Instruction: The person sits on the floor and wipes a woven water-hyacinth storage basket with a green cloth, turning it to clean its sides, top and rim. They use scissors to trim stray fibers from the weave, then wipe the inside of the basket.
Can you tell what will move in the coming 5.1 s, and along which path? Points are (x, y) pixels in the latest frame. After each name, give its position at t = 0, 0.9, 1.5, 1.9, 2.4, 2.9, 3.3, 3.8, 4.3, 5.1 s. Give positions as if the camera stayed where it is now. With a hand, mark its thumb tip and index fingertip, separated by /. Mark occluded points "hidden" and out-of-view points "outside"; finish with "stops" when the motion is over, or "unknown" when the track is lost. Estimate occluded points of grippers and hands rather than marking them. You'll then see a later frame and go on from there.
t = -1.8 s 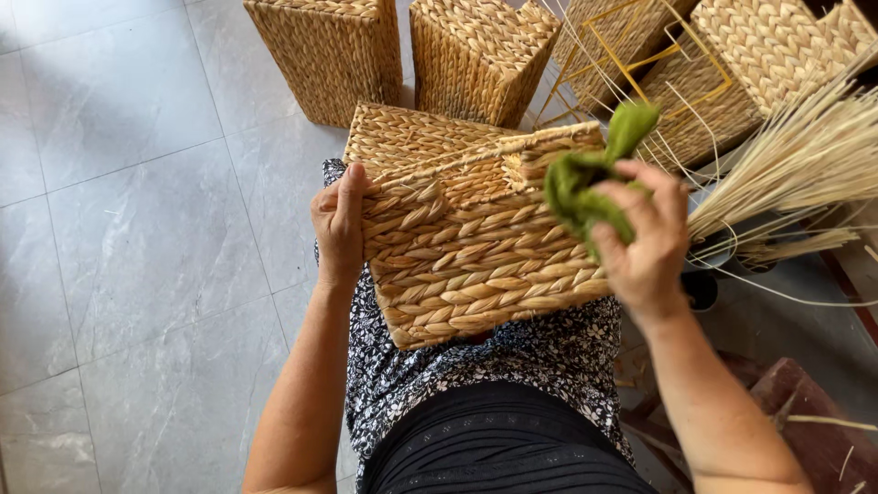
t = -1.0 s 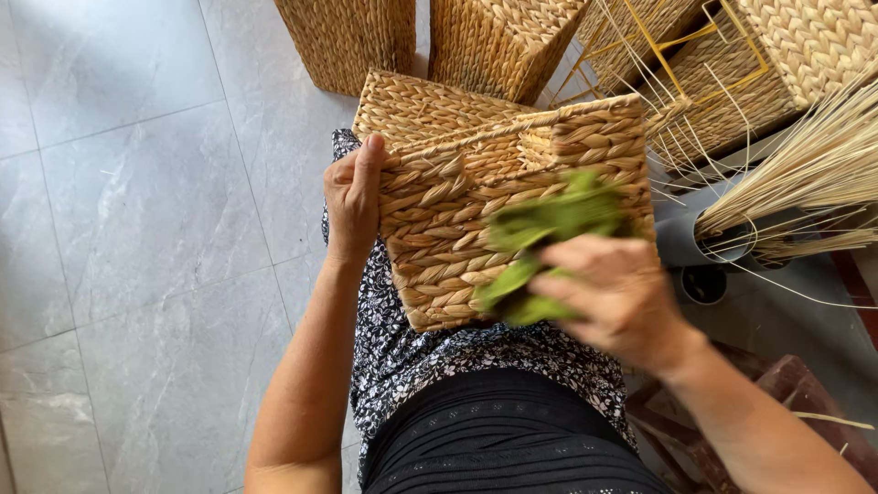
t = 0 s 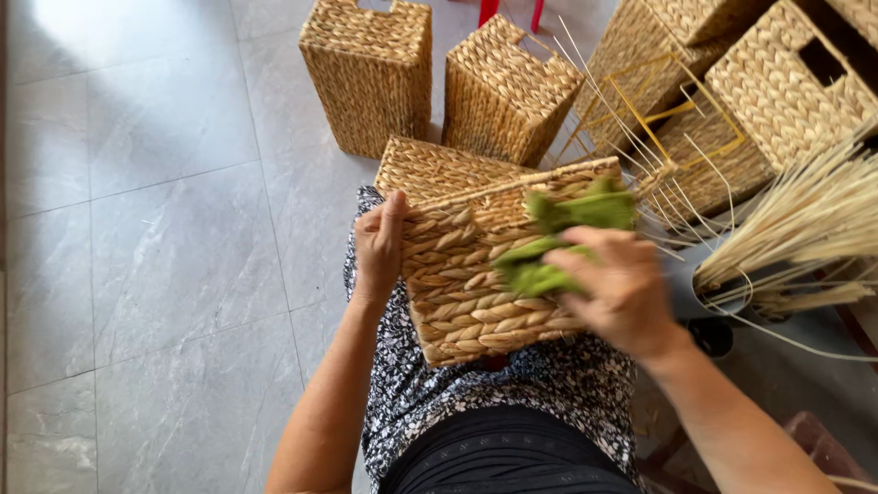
woven water-hyacinth basket: (510, 261) (523, 254) (522, 256) (522, 251) (505, 257) (486, 270) (488, 253) (497, 235) (499, 229) (482, 242)
green cloth: (562, 240) (515, 265) (524, 281) (486, 278) (605, 228) (594, 246) (636, 243) (653, 259) (422, 214) (468, 226)
left hand: (395, 198)/(417, 220) (398, 187)/(414, 213) (398, 183)/(414, 207) (394, 185)/(416, 205) (429, 181)/(425, 174) (582, 184)/(547, 197) (461, 169)/(458, 182) (361, 151)/(372, 180) (364, 170)/(357, 193) (344, 202)/(349, 217)
right hand: (550, 282)/(553, 258) (495, 325)/(481, 292) (475, 338)/(458, 312) (473, 337)/(445, 307) (599, 251)/(607, 229) (578, 239)/(572, 226) (660, 222)/(653, 218) (672, 229)/(663, 221) (422, 250)/(411, 210) (436, 259)/(429, 244)

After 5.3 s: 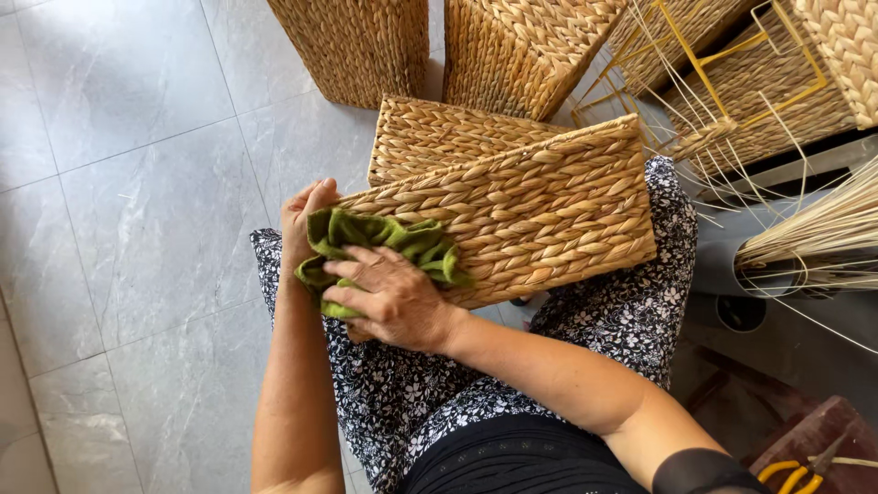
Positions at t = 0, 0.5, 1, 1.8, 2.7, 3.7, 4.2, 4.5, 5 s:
green cloth: (377, 257) (615, 193) (374, 293) (396, 223) (460, 192) (485, 198) (494, 167) (595, 171) (394, 291)
left hand: (326, 180)/(336, 197) (329, 180)/(339, 199) (322, 180)/(336, 198) (319, 178)/(337, 193) (316, 177)/(334, 189) (308, 180)/(331, 198) (311, 181)/(334, 196) (315, 181)/(336, 198) (307, 183)/(327, 200)
right hand: (346, 317)/(336, 290) (579, 232)/(581, 210) (358, 351)/(342, 336) (370, 268)/(366, 249) (413, 231)/(408, 221) (440, 244)/(434, 230) (478, 210)/(466, 190) (551, 208)/(548, 185) (398, 330)/(379, 330)

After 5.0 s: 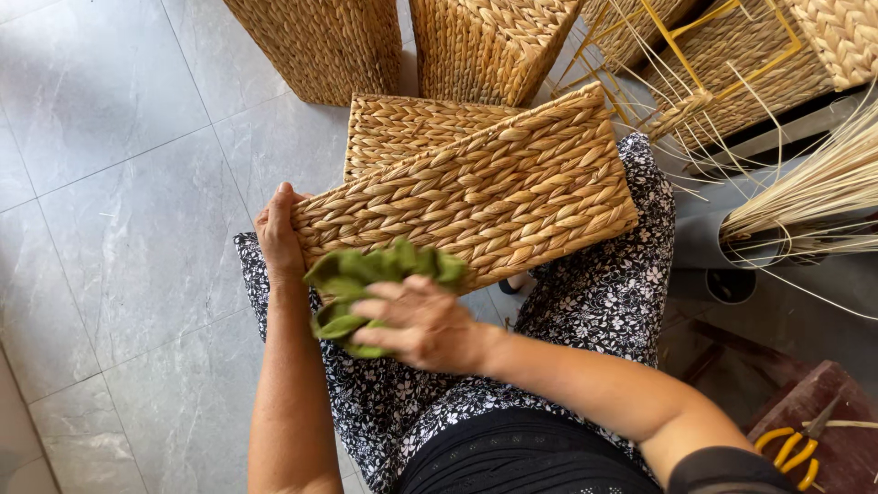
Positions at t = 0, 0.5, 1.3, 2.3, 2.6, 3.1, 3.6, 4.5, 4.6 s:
woven water-hyacinth basket: (469, 206) (458, 213) (484, 179) (481, 147) (467, 147) (481, 140) (473, 139) (465, 136) (464, 139)
green cloth: (377, 291) (634, 200) (687, 162) (386, 183) (622, 94) (394, 190) (608, 133) (615, 150) (618, 152)
left hand: (281, 188)/(304, 203) (274, 204)/(296, 188) (266, 183)/(317, 177) (312, 154)/(320, 134) (319, 127)/(330, 110) (309, 127)/(320, 108) (311, 113)/(323, 99) (300, 111)/(302, 91) (298, 116)/(300, 97)
right hand: (384, 330)/(364, 332) (635, 220)/(637, 190) (681, 148)/(696, 114) (396, 225)/(364, 207) (583, 133)/(592, 95) (383, 233)/(357, 204) (576, 163)/(577, 140) (602, 175)/(608, 154) (612, 170)/(624, 146)

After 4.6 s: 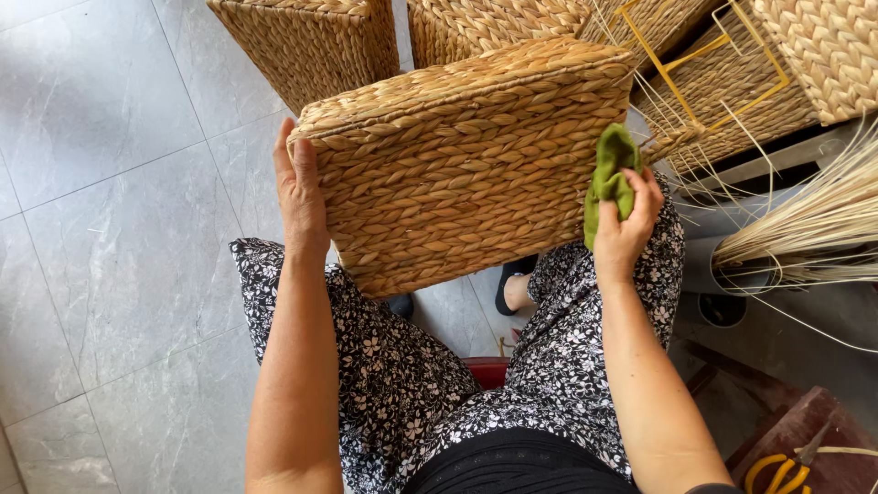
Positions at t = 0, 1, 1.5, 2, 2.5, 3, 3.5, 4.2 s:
woven water-hyacinth basket: (461, 167) (466, 224) (465, 225) (465, 221) (468, 220) (479, 213) (480, 206) (470, 216)
green cloth: (612, 181) (626, 218) (444, 248) (561, 219) (401, 201) (587, 144) (420, 141) (570, 135)
left hand: (296, 145)/(298, 124) (329, 198)/(316, 195) (331, 193)/(325, 193) (292, 208)/(319, 198) (293, 210)/(315, 197) (338, 206)/(326, 182) (332, 193)/(326, 178) (323, 207)/(326, 193)
right hand: (606, 198)/(618, 175) (637, 221)/(636, 200) (423, 286)/(414, 270) (559, 240)/(549, 226) (375, 244)/(359, 216) (584, 156)/(584, 133) (392, 174)/(377, 156) (551, 163)/(543, 132)

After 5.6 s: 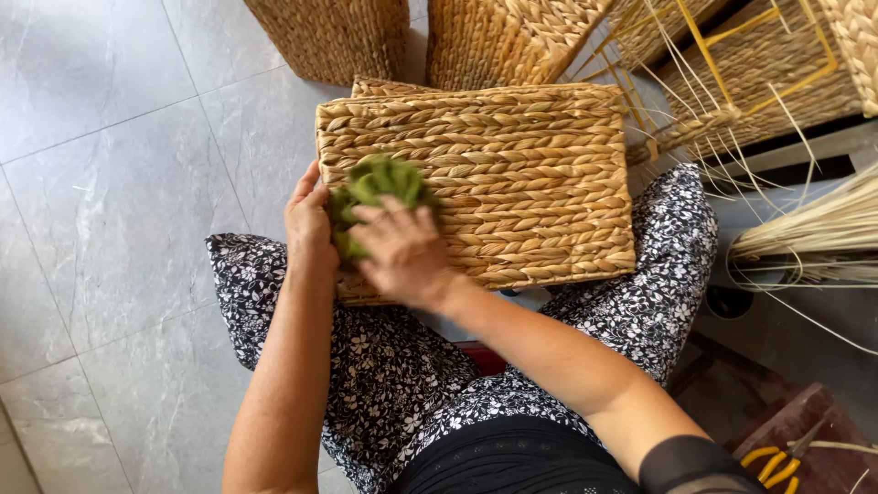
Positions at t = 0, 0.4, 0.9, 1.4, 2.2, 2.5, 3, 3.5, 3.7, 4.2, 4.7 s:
green cloth: (380, 203) (537, 188) (423, 233) (545, 232) (421, 178) (603, 128) (366, 132) (508, 103) (615, 95) (350, 117) (577, 87)
left hand: (324, 181)/(322, 155) (325, 186)/(321, 158) (327, 178)/(323, 150) (328, 182)/(325, 156) (330, 160)/(328, 137) (334, 162)/(330, 140) (325, 156)/(322, 133) (325, 158)/(322, 135) (329, 157)/(326, 135) (323, 160)/(324, 140) (330, 158)/(327, 134)
right hand: (376, 248)/(365, 224) (541, 226)/(516, 210) (419, 285)/(395, 261) (545, 264)/(525, 253) (434, 220)/(409, 199) (579, 164)/(570, 137) (371, 180)/(338, 145) (502, 135)/(481, 114) (584, 131)/(581, 92) (360, 160)/(324, 127) (554, 127)/(538, 90)

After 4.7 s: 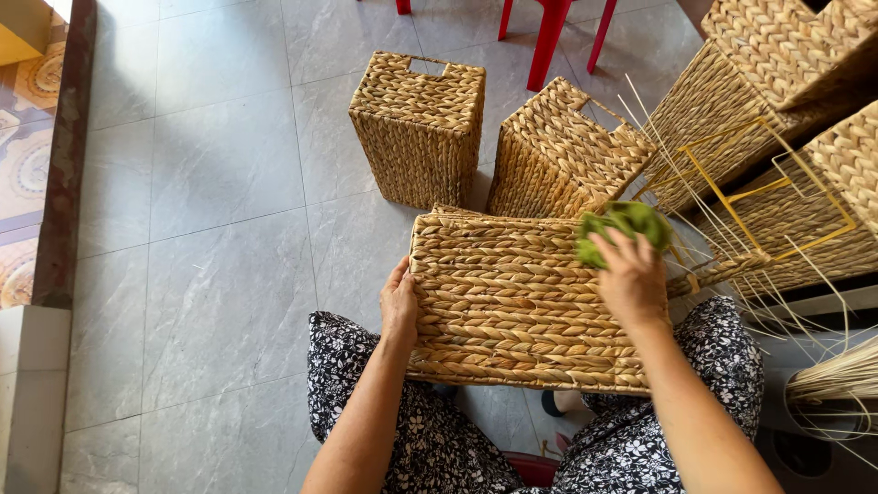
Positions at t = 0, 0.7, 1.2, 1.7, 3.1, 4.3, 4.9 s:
woven water-hyacinth basket: (535, 303) (534, 302) (537, 302) (538, 302) (532, 304) (581, 364) (583, 343)
green cloth: (621, 233) (444, 274) (636, 292) (463, 307) (670, 296) (763, 313) (765, 317)
left hand: (410, 270)/(409, 251) (403, 271)/(403, 254) (410, 270)/(410, 252) (406, 269)/(406, 251) (406, 230)/(429, 235) (389, 274)/(397, 279) (415, 359)/(411, 290)
right hand: (602, 263)/(587, 233) (443, 324)/(416, 299) (618, 327)/(607, 298) (445, 364)/(440, 336) (672, 265)/(656, 274) (768, 312)/(727, 291) (781, 333)/(744, 313)

